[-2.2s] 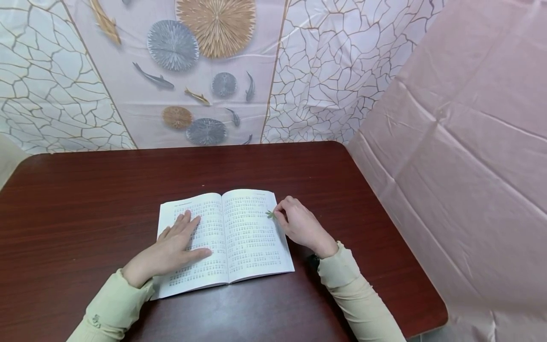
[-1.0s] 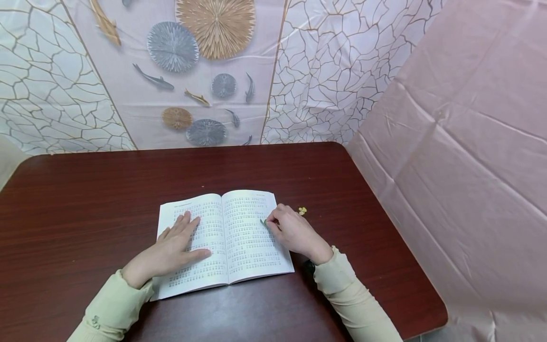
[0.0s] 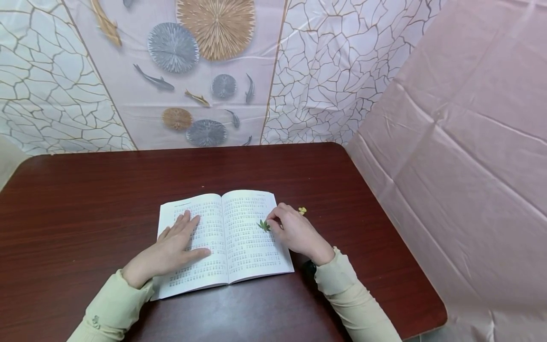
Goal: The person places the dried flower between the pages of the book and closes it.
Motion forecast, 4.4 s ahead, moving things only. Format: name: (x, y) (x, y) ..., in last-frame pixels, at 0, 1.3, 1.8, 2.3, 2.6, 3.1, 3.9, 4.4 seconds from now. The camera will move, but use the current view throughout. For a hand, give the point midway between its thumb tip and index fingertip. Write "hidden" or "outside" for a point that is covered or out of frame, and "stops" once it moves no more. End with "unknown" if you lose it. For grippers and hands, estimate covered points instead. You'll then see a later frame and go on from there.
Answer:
right hand: (274, 222) (287, 216) (288, 217) (293, 215) (293, 215) (294, 215) (312, 207) (313, 212)

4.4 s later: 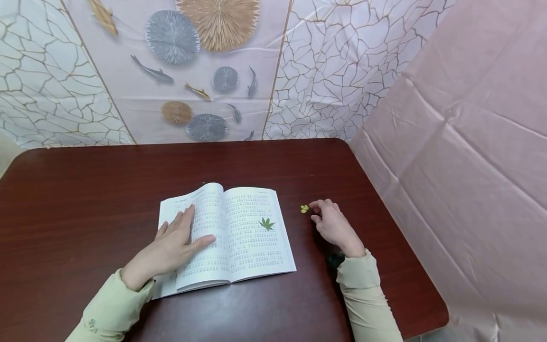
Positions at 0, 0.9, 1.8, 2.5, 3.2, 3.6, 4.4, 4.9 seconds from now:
left hand: (209, 219) (221, 227) (217, 227) (222, 235) unknown

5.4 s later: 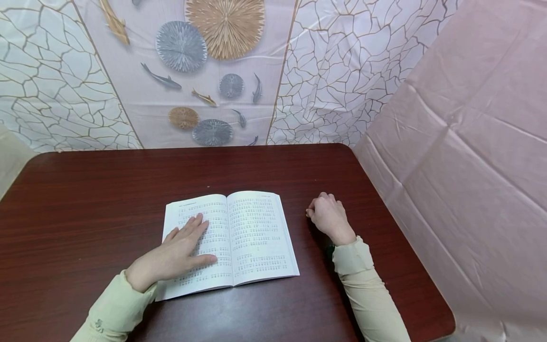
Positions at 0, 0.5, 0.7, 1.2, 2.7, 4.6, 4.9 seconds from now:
right hand: (315, 212) (315, 211) (315, 211) (316, 211) (311, 207) (283, 216) (281, 218)

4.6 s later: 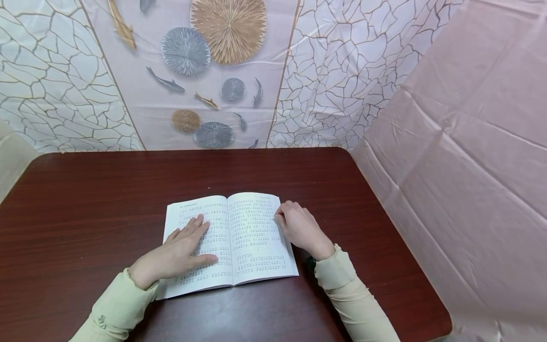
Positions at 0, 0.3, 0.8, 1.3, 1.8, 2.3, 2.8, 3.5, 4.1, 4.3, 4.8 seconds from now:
right hand: (283, 217) (281, 218) (279, 221) (277, 224) (276, 224) (274, 227) (280, 220) (293, 226) stops

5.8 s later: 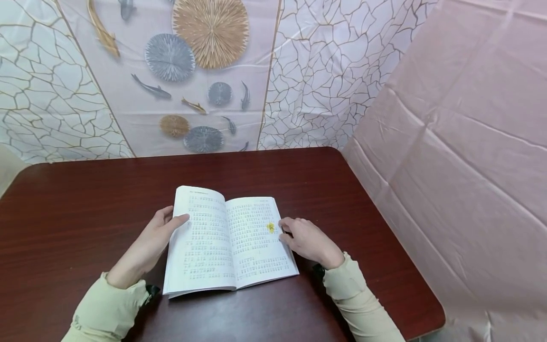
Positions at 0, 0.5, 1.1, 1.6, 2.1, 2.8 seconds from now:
green paperback book: (231, 245) (229, 245) (247, 237) (262, 236) (249, 232) (243, 226)
left hand: (188, 209) (166, 209) (207, 194) (259, 253) (245, 249) (169, 213)
right hand: (285, 229) (287, 226) (300, 209) (308, 200) (307, 201) (293, 194)

